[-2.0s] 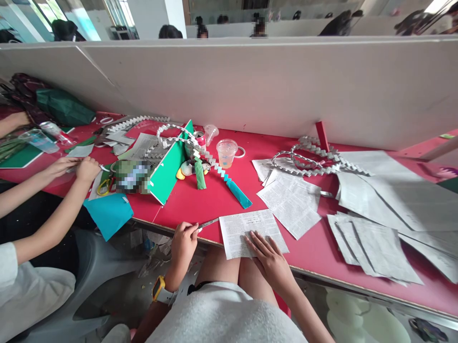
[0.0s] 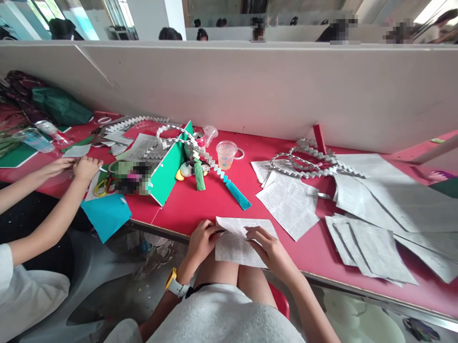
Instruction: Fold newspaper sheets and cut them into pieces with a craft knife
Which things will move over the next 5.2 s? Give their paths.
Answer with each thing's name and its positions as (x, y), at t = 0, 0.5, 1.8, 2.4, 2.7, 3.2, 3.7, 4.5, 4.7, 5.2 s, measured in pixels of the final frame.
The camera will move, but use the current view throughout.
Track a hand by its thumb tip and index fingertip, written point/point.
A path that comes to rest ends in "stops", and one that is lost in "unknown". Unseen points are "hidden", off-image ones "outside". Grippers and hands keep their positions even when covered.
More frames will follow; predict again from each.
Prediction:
metal craft knife: (215, 232) (216, 230) (211, 228) (210, 229) (209, 229) (207, 230) (206, 230) (205, 229) (209, 225) (198, 215)
folded newspaper sheet: (245, 241) (244, 241) (241, 241) (241, 240) (240, 240) (240, 241) (241, 240) (241, 241) (240, 241) (244, 232)
left hand: (217, 232)/(222, 230) (218, 231)/(222, 228) (212, 228)/(212, 222) (212, 227)/(211, 223) (210, 229)/(210, 223) (208, 229)/(205, 224) (206, 229)/(204, 224) (204, 230)/(201, 225) (201, 229)/(199, 224) (193, 221)/(194, 220)
right hand: (252, 239)/(243, 240) (256, 240)/(259, 220) stops

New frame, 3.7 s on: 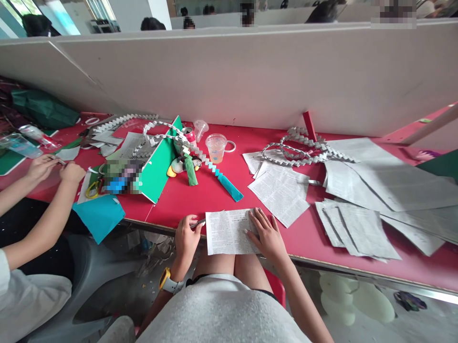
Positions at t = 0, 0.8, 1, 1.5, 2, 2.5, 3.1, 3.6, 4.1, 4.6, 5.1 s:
metal craft knife: (199, 224) (198, 223) (201, 219) (190, 210) (189, 214) (220, 233) (213, 229) (207, 227) (211, 235) (211, 233) (205, 235)
folded newspaper sheet: (233, 232) (233, 233) (233, 232) (236, 223) (235, 220) (234, 232) (225, 210) (231, 209) stops
left hand: (199, 223)/(196, 219) (197, 225)/(194, 220) (195, 224)/(192, 219) (186, 216)/(186, 215) (186, 223)/(188, 223) (216, 237)/(223, 230) (210, 217)/(215, 213) (209, 230)/(214, 226) (214, 235)/(220, 230) (207, 236)/(215, 230) (203, 238)/(211, 231)
right hand: (247, 230)/(249, 210) (247, 230)/(248, 211) (247, 230)/(249, 212) (247, 231)/(251, 211) (238, 230)/(242, 237) (253, 233)/(254, 251) (251, 213)/(244, 207) (249, 212)/(244, 203) stops

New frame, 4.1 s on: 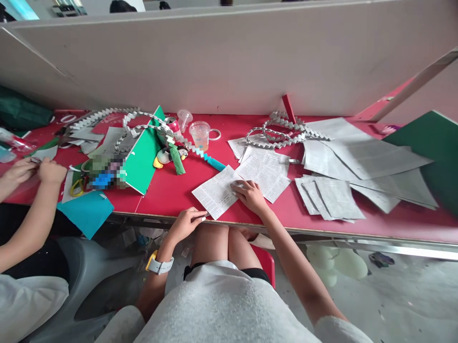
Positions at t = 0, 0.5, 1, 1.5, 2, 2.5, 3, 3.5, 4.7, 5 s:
metal craft knife: (200, 217) (201, 216) (195, 219) (194, 221) (188, 223) (178, 224) (181, 199) (186, 199) (203, 215) (203, 214)
flat newspaper piece: (265, 175) (265, 175) (265, 175) (265, 175) (265, 175) (270, 187) (263, 186) (263, 186) (263, 186) (267, 180)
left hand: (203, 217)/(209, 212) (197, 219)/(205, 213) (193, 221)/(201, 215) (189, 223)/(197, 217) (186, 225)/(194, 220) (180, 226)/(186, 222) (174, 207)/(176, 202) (185, 201)/(187, 197) (205, 215)/(211, 212) (203, 216)/(211, 211)
right hand: (236, 192)/(231, 186) (236, 192)/(231, 187) (236, 193)/(231, 187) (236, 193)/(231, 186) (236, 192)/(231, 187) (241, 187)/(244, 177) (251, 184)/(250, 185) (246, 187)/(251, 193) (244, 191)/(241, 184) (265, 186)/(259, 177)

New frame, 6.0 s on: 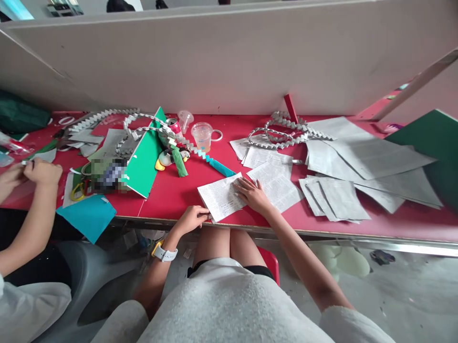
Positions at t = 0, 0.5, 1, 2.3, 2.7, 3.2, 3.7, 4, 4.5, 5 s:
metal craft knife: (208, 218) (208, 218) (207, 217) (203, 218) (203, 221) (178, 219) (176, 197) (191, 196) (187, 199) (187, 199)
folded newspaper sheet: (225, 197) (225, 197) (225, 197) (224, 198) (225, 199) (225, 205) (265, 206) (270, 195) (237, 185) (235, 187)
left hand: (207, 216)/(214, 215) (208, 216)/(213, 215) (209, 216)/(213, 214) (201, 219)/(206, 215) (198, 220)/(205, 217) (168, 224)/(173, 218) (169, 207)/(170, 201) (185, 202)/(185, 198) (223, 199)/(214, 187) (219, 199)/(215, 196)
right hand: (238, 193)/(232, 185) (238, 193)/(232, 184) (238, 193)/(233, 184) (238, 193)/(233, 185) (238, 193)/(232, 185) (231, 224)/(224, 213) (284, 207)/(278, 205) (290, 191)/(288, 193) (253, 182)/(251, 185) (250, 187)/(249, 184)

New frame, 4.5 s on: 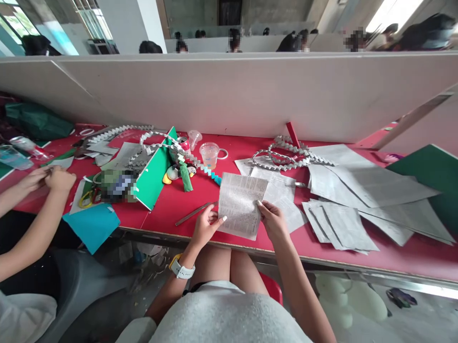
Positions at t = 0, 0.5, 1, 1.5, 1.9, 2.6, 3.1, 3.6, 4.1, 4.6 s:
folded newspaper sheet: (241, 205) (240, 206) (235, 221) (232, 209) (228, 217) (242, 212) (226, 218) (228, 213) stops
left hand: (226, 217)/(219, 204) (223, 217)/(219, 214) (221, 217)/(219, 212) (212, 212)/(215, 211) (210, 215)/(215, 213) (126, 213)/(117, 210) (216, 236)/(219, 231) (214, 208)/(213, 200) stops
right hand: (257, 203)/(255, 205) (255, 207)/(253, 204) (246, 213)/(246, 210) (248, 215)/(242, 208) (249, 215)/(241, 211) (255, 225)/(245, 222) (245, 233)/(241, 235) (242, 209)/(239, 209) (242, 208)/(239, 211) (238, 212)/(236, 205)

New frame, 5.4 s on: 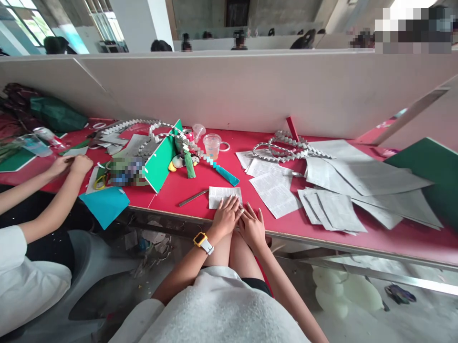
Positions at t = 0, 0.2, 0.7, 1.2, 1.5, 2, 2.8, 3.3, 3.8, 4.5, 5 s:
folded newspaper sheet: (225, 198) (225, 198) (226, 198) (229, 206) (227, 203) (228, 205) (229, 209) (232, 209) (230, 206) (230, 204) (227, 194)
left hand: (238, 208)/(239, 196) (223, 215)/(224, 201) (219, 207)/(211, 190) (214, 201)/(216, 203) (212, 199)/(216, 203) (213, 202)/(218, 196) (213, 208)/(219, 195) (218, 208)/(222, 201) (218, 208)/(208, 187) (218, 212)/(215, 193) (224, 207)/(211, 189)
right hand: (241, 217)/(235, 208) (241, 215)/(235, 207) (238, 202)/(242, 192) (243, 199)/(241, 198) (242, 198)/(243, 199) (236, 205)/(234, 193) (246, 215)/(237, 216) (243, 211)/(239, 199) (247, 212)/(243, 202) (245, 213)/(242, 204) (240, 183)/(241, 192)

